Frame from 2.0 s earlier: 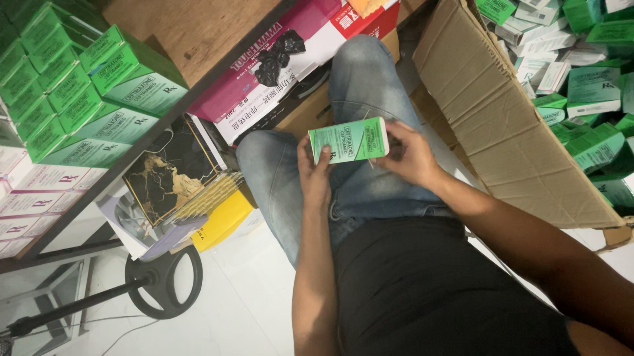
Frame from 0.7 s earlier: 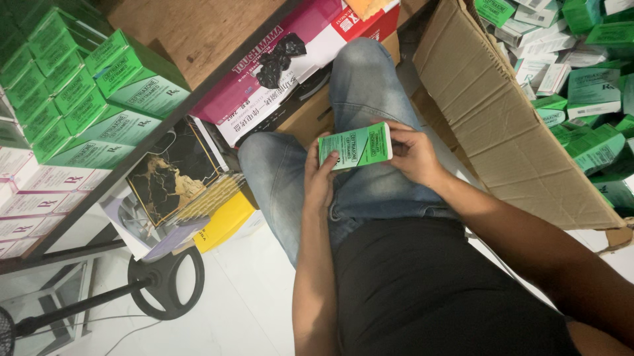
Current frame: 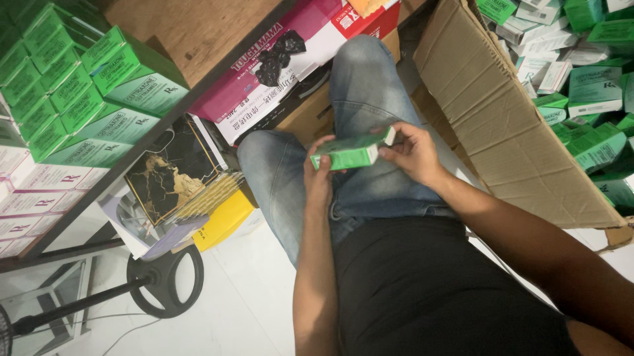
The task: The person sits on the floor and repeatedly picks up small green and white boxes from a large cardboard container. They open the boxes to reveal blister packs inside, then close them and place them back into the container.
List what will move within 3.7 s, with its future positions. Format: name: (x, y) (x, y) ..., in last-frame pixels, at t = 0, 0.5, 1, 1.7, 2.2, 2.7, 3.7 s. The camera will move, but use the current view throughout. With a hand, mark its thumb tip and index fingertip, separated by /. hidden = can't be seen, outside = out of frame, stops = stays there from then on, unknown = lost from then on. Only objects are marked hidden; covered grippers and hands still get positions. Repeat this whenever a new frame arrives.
green and white medicine box: (347, 153) (348, 156) (350, 154) (355, 151) (355, 149) (342, 150) (305, 107)
left hand: (329, 156)/(333, 134) (349, 167)/(347, 139) (342, 162)/(346, 159) (349, 155)/(349, 151) (353, 153)/(353, 153) (339, 152)/(340, 146) (321, 137)/(299, 103)
right hand: (382, 150)/(382, 137) (383, 152)/(388, 143) (382, 150)/(381, 144) (401, 129)/(395, 124) (387, 137)/(386, 135) (368, 161)/(370, 139) (327, 123)/(322, 63)

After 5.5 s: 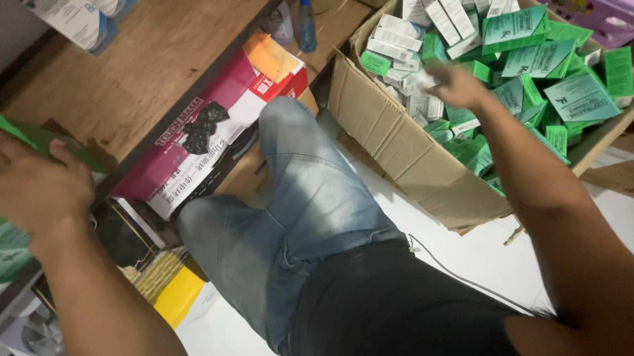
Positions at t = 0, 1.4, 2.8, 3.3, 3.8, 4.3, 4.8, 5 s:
green and white medicine box: hidden (432, 128) (267, 195) (263, 205) (262, 197) (258, 199) (255, 195) (270, 195)
left hand: (56, 159)/outside (66, 167)/(5, 154) (255, 213)/(246, 195) (249, 218)/(240, 203) (248, 209)/(243, 196) (252, 218)/(235, 213) (271, 218)/(235, 195) (278, 223)/(246, 196)
right hand: (420, 97)/(423, 71) (438, 134)/(439, 105) (293, 192)/(293, 170) (294, 203)/(295, 188) (296, 197)/(295, 187) (285, 206)/(282, 190) (295, 199)/(291, 190) (298, 202)/(298, 187)

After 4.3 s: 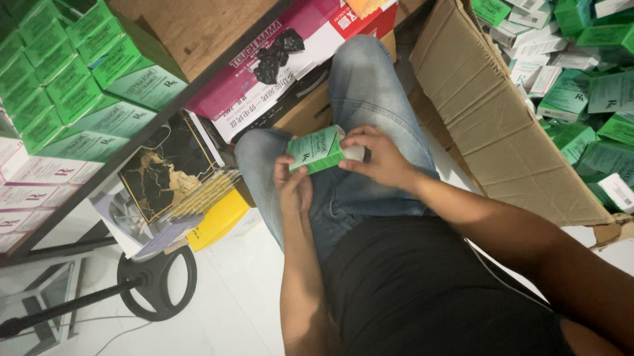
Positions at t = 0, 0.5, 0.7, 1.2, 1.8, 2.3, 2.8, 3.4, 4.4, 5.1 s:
green and white medicine box: (317, 150) (315, 146) (328, 150) (339, 166) (323, 152) (323, 149) (316, 150) (311, 147) (312, 151) (314, 163)
left hand: (306, 169)/(292, 159) (323, 174)/(295, 143) (330, 180)/(305, 147) (334, 193)/(313, 152) (324, 175)/(295, 141) (320, 166)/(296, 141) (313, 165)/(287, 141) (308, 163)/(282, 142) (309, 164)/(285, 141) (316, 178)/(293, 154)
right hand: (342, 163)/(343, 147) (354, 157)/(353, 148) (355, 163)/(359, 147) (358, 183)/(347, 134) (346, 148)/(345, 147) (358, 135)/(357, 132) (364, 125)/(362, 124) (364, 126)/(360, 114) (351, 167)/(337, 143) (342, 163)/(341, 153)

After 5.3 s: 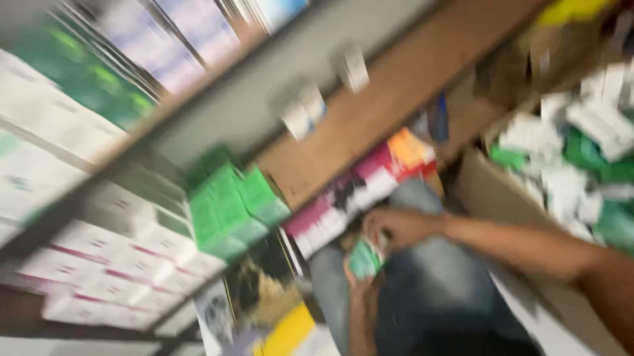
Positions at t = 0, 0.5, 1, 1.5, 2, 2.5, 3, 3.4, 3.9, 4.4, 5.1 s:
green and white medicine box: (365, 259) (342, 261) (351, 274) (367, 280) (366, 280) (363, 281) (364, 285) (364, 284) (367, 280) (367, 275) (366, 273)
left hand: (370, 274)/(349, 254) (345, 263)/(331, 250) (366, 267)/(350, 251) (383, 272)/(363, 249) (375, 278)/(365, 251) (371, 282)/(364, 256) (371, 286)/(364, 258) (370, 284)/(364, 258) (373, 284)/(363, 259) stops
right hand: (383, 257)/(377, 247) (359, 244)/(351, 233) (375, 256)/(367, 246) (397, 263)/(389, 245) (403, 270)/(393, 251) (403, 275)/(389, 261) (399, 287)/(392, 282) (400, 281)/(390, 277) (399, 278)/(390, 254) (403, 269)/(397, 253) (394, 277)/(390, 261)

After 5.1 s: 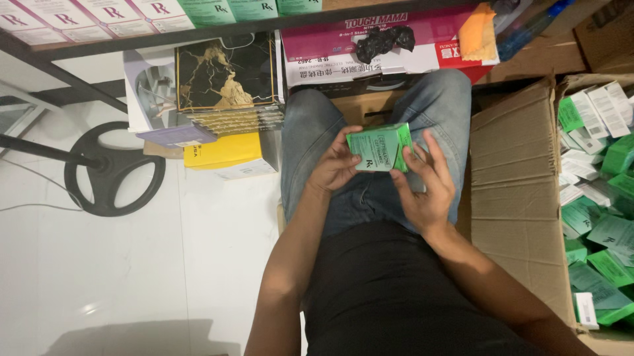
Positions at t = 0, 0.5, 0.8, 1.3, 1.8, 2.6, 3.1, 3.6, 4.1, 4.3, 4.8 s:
green and white medicine box: (378, 149) (428, 80) outside outside outside outside stops
green and white medicine box: hidden hidden hidden hidden hidden hidden hidden hidden (623, 235) outside (394, 142)
left hand: (358, 158)/(360, 129) (397, 124)/(389, 79) (374, 27)/outside outside outside outside (483, 178)/(504, 137) (489, 208)/(507, 175) (483, 211)/(495, 186) (483, 201)/(487, 161) (389, 146)/(376, 117)
right hand: (394, 169)/(405, 152) (454, 93)/(493, 59) outside outside outside outside (477, 159)/(478, 142) (602, 225)/outside (610, 239)/(621, 220) (625, 210)/outside (423, 156)/(433, 132)

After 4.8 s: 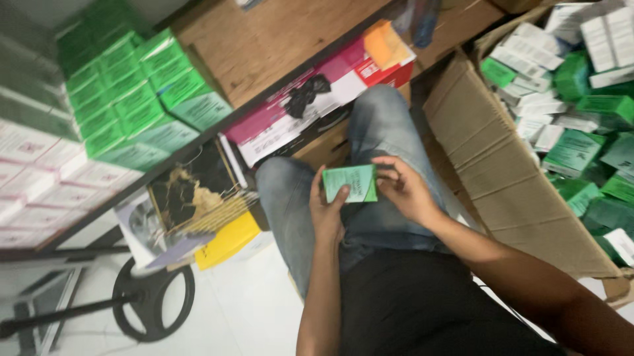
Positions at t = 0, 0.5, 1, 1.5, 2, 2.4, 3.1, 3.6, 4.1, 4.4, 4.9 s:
green and white medicine box: (350, 184) (351, 184) (345, 180) (338, 178) (339, 178) (342, 179) (353, 174) (341, 187) (336, 183) (345, 176) (343, 176)
left hand: (348, 188)/(327, 169) (350, 186)/(330, 163) (341, 182)/(324, 162) (329, 179)/(314, 164) (333, 179)/(318, 165) (335, 179)/(324, 165) (336, 183)/(331, 166) (308, 180)/(326, 176) (298, 184)/(327, 173) (323, 185)/(332, 171) (337, 181)/(324, 162)
right hand: (379, 184)/(375, 161) (377, 189)/(371, 160) (386, 183)/(378, 162) (371, 191)/(367, 181) (366, 193)/(363, 164) (363, 205)/(363, 159) (372, 193)/(378, 163) (377, 184)/(373, 182) (373, 191)/(364, 178) (379, 178)/(374, 169) (376, 180)/(369, 170)

